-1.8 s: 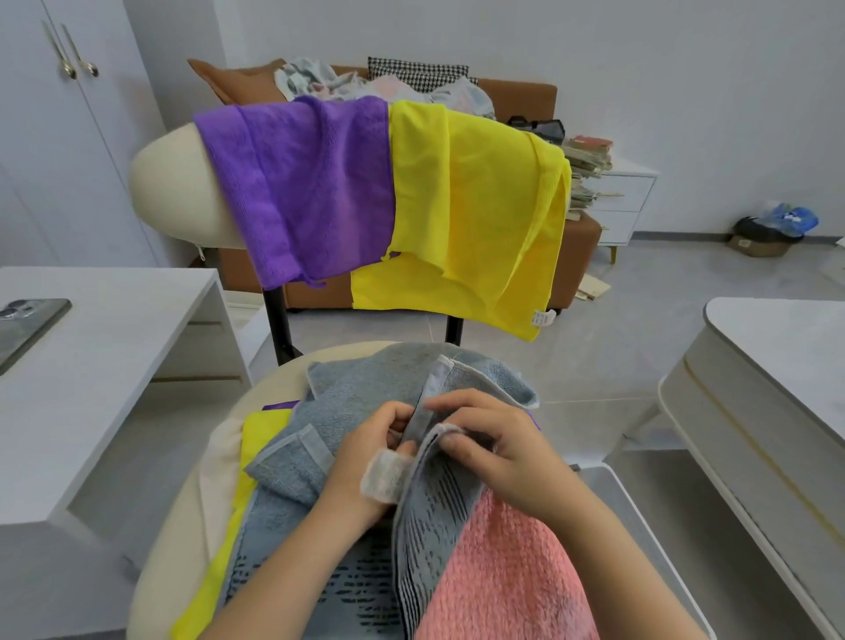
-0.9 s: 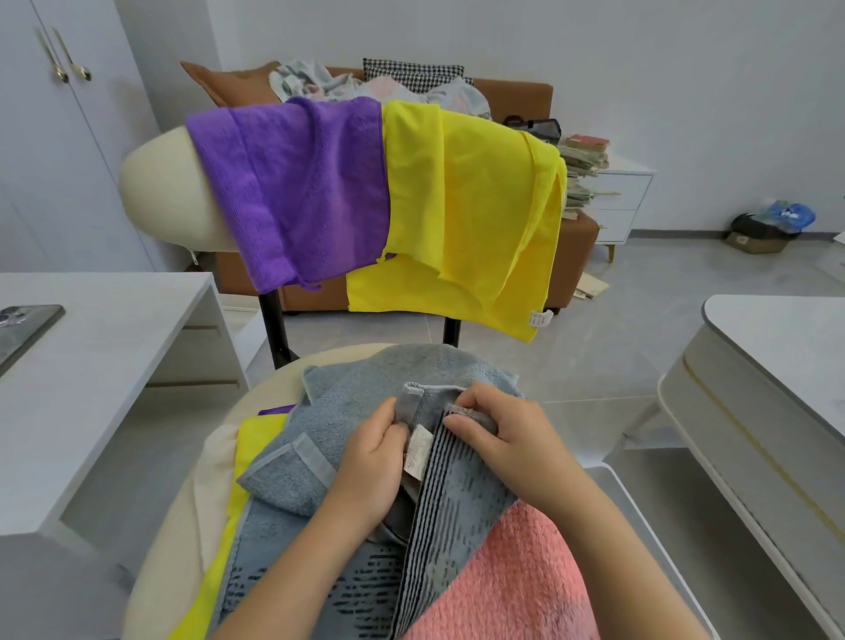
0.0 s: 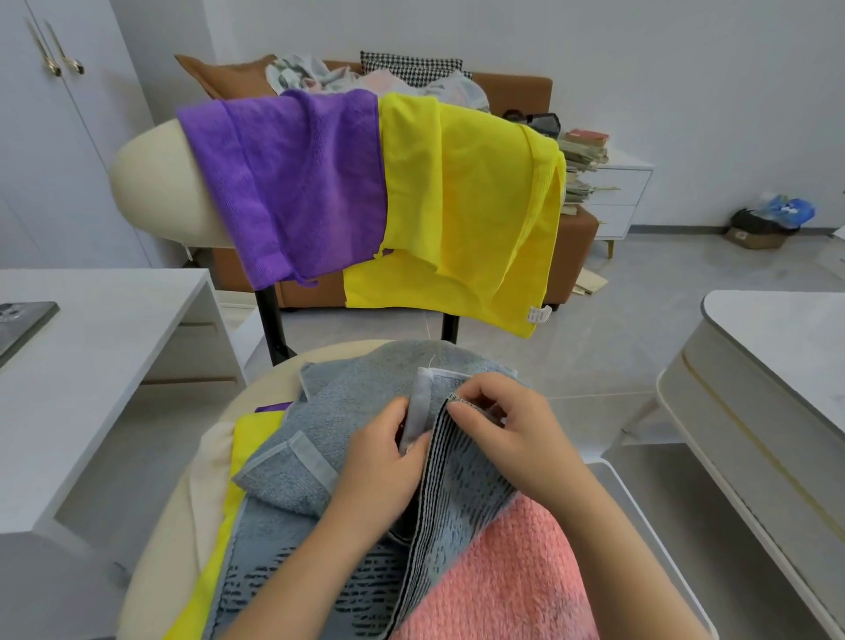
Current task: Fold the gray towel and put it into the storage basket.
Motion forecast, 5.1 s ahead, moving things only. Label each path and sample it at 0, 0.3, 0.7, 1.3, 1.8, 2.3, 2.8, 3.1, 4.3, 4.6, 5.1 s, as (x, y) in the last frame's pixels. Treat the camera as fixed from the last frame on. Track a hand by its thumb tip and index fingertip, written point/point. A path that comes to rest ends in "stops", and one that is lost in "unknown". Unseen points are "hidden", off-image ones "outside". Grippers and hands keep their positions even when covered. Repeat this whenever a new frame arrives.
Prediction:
gray towel: (380, 468) (381, 467) (381, 465) (383, 461) (403, 444) (415, 442) (411, 435) (412, 436) (405, 436) (422, 274) (388, 119)
left hand: (440, 424)/(428, 434) (464, 445)/(462, 417) (465, 456)/(468, 427) (454, 435)/(446, 467) (401, 498)/(394, 487) (323, 470)/(286, 486) (274, 416)/(264, 417) (268, 403)/(258, 404) (238, 399)/(245, 381) (59, 83)/(53, 82) unknown
right hand: (450, 405)/(456, 418) (445, 411)/(457, 416) (456, 395)/(462, 398) (471, 391)/(490, 394) (531, 360)/(544, 369) (558, 364)/(570, 377) (566, 370)/(576, 382) (575, 378)/(588, 388) (574, 395)/(573, 380) (766, 159)/(785, 145) outside

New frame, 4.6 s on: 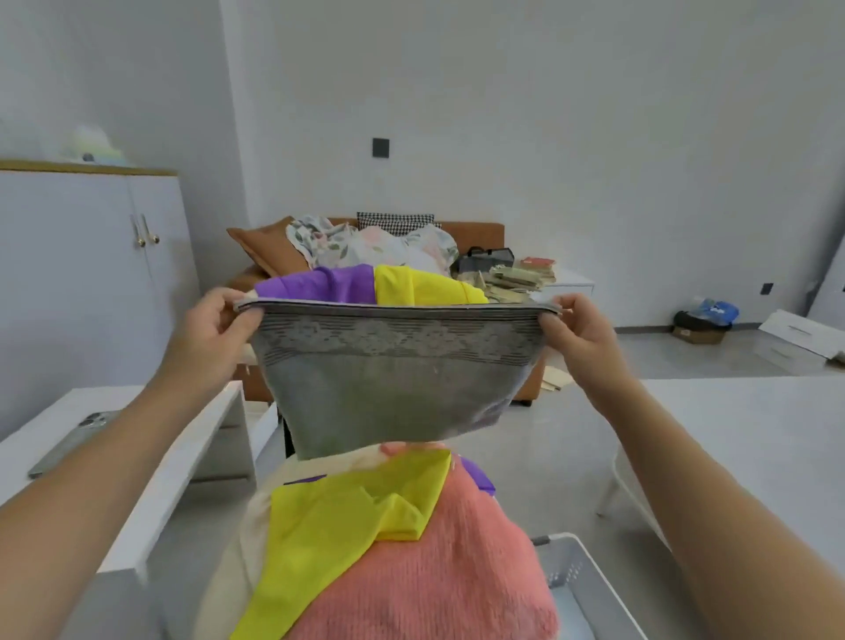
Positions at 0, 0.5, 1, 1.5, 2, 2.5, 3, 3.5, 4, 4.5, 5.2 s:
gray towel: (396, 372) (382, 325) (376, 408) (380, 464) (387, 511) (384, 516) (382, 518) (378, 521) (375, 524) (376, 518) (412, 512)
left hand: (259, 307)/(264, 310) (199, 173)/(201, 194) (207, 231)/(215, 244) (269, 361)/(269, 365) (258, 548)/(253, 540) (241, 596)/(256, 581) (369, 489)/(358, 455) (336, 495)/(314, 478) (294, 488)/(288, 505) (306, 473)/(311, 471) (365, 466)/(374, 443)
right hand: (539, 318)/(538, 314) (550, 200)/(549, 205) (534, 231)/(539, 241) (483, 354)/(484, 354) (516, 520)/(519, 510) (517, 573)/(508, 562) (385, 490)/(396, 455) (377, 480)/(384, 463) (363, 495)/(368, 468) (363, 494)/(363, 455) (396, 476)/(386, 491)

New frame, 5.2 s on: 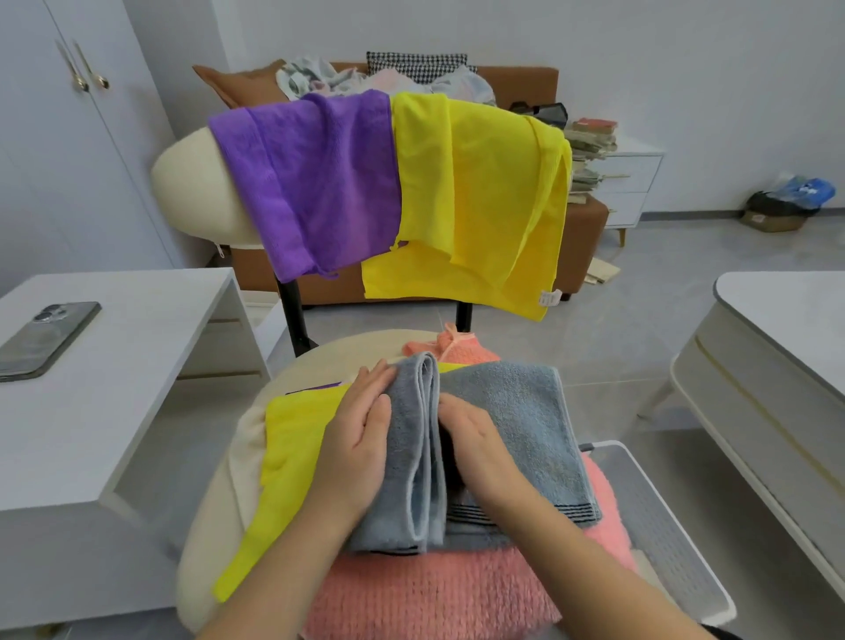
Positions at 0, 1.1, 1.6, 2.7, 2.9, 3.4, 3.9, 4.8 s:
gray towel: (456, 455) (450, 459) (454, 452) (539, 432) (544, 436) (514, 470) (486, 463) (478, 438)
left hand: (387, 391)/(399, 360) (401, 351)/(409, 355) (384, 400)/(363, 380) (463, 404)/(465, 385) (494, 395)/(491, 392) (495, 456)/(485, 389) (451, 423)/(424, 386) (465, 419)/(451, 385)
right hand: (431, 405)/(419, 429) (416, 392)/(416, 366) (431, 397)/(440, 334) (535, 410)/(530, 404) (549, 400)/(551, 417) (536, 410)/(494, 375) (497, 408)/(478, 378) (484, 361)/(488, 334)

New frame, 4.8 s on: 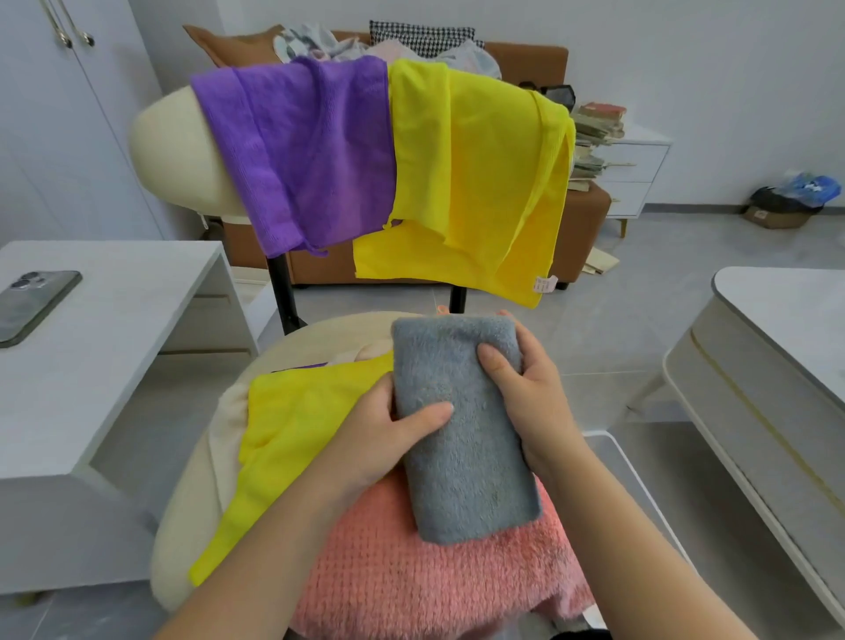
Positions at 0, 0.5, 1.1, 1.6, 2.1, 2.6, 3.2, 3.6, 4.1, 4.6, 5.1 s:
gray towel: (462, 425) (472, 401) (474, 377) (468, 375) (430, 389) (437, 379) (440, 384) (418, 386) (597, 387) (638, 479) (588, 490)
left hand: (449, 405)/(437, 370) (436, 392)/(433, 395) (446, 401)/(434, 359) (411, 350)/(431, 350) (380, 350)/(364, 348) (392, 347)/(366, 330) (388, 351)/(361, 329) (344, 344)/(352, 352) (530, 355)/(507, 338) (571, 461)/(553, 467) (545, 464)/(547, 488)
right hand: (473, 347)/(478, 319) (507, 344)/(493, 351) (526, 345)/(500, 348) (510, 346)/(495, 348) (483, 346)/(473, 359) (497, 332)/(487, 347) (506, 328)/(493, 345) (486, 341)/(491, 350) (635, 351)/(627, 367) (675, 465)/(667, 475) (610, 492)/(606, 475)

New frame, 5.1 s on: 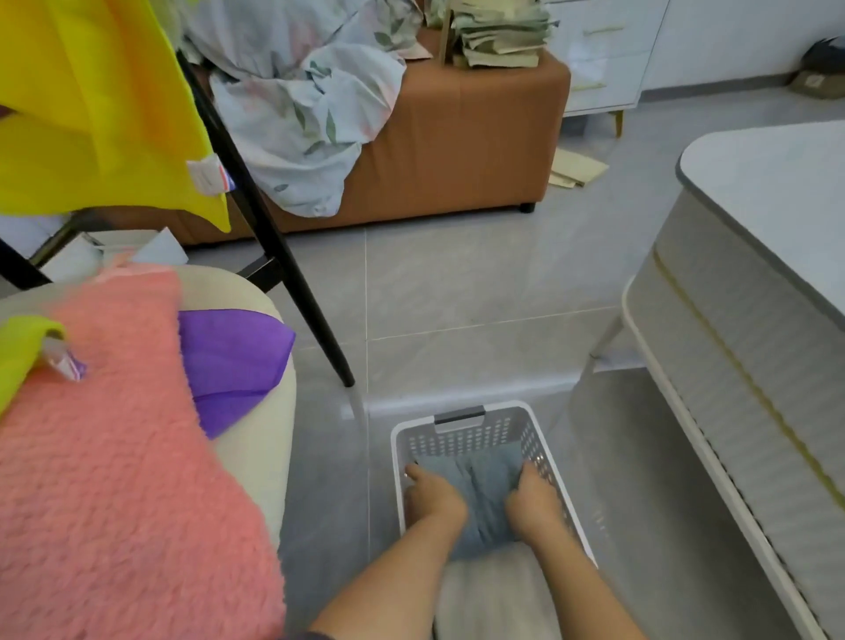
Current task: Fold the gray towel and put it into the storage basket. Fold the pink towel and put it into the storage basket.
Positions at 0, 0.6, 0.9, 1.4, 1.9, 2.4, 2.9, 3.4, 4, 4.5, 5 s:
gray towel: (478, 491) (469, 491) (466, 495) (433, 564) (433, 564) hidden hidden hidden hidden hidden hidden
yellow towel: (20, 354) (20, 354) (20, 354) (20, 354) outside outside outside outside outside outside outside
pink towel: (119, 488) (119, 488) (119, 488) (119, 488) (119, 488) (119, 488) (119, 488) (119, 488) (119, 488) (119, 488) (189, 503)
left hand: (412, 461)/(430, 487) (450, 537)/(449, 485) (450, 524)/(442, 472) (197, 376)/(216, 323) outside outside unknown
right hand: (517, 489)/(522, 461) (500, 508)/(488, 468) (505, 488)/(492, 459) (310, 368)/(292, 310) outside outside unknown

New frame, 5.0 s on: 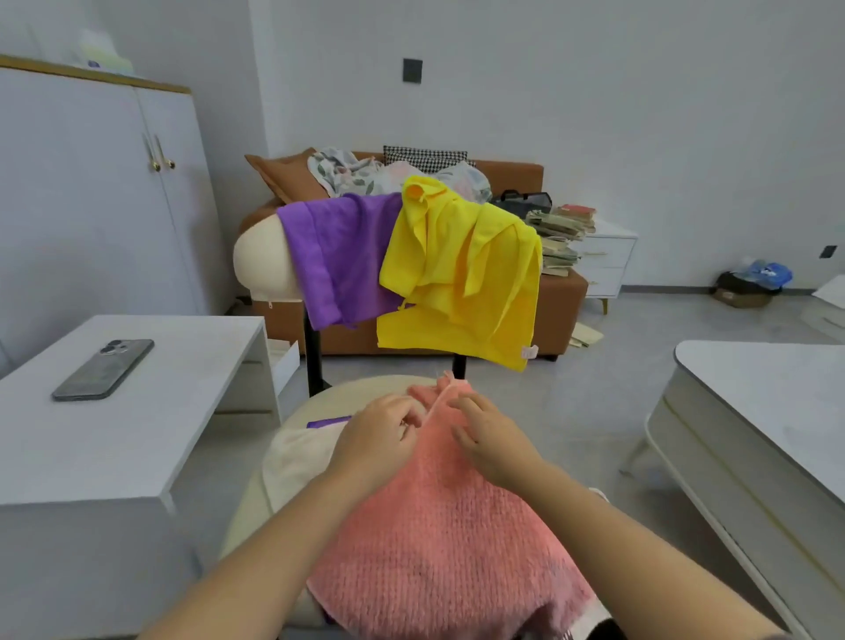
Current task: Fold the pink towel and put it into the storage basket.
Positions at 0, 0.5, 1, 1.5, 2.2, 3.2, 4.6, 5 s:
pink towel: (446, 521) (447, 530) (465, 517) (466, 528) (457, 540) (445, 254) (409, 418) (411, 444)
left hand: (411, 423)/(423, 425) (363, 483)/(363, 487) (354, 473)/(353, 486) (403, 439)/(404, 446) (444, 469)/(423, 463) outside/(214, 26) (325, 347)/(333, 340) (362, 473)/(383, 475)
right hand: (455, 418)/(445, 394) (448, 469)/(433, 434) (442, 435)/(429, 419) (446, 399)/(434, 409) (450, 405)/(450, 417) outside (509, 338)/(496, 334) (470, 459)/(471, 477)

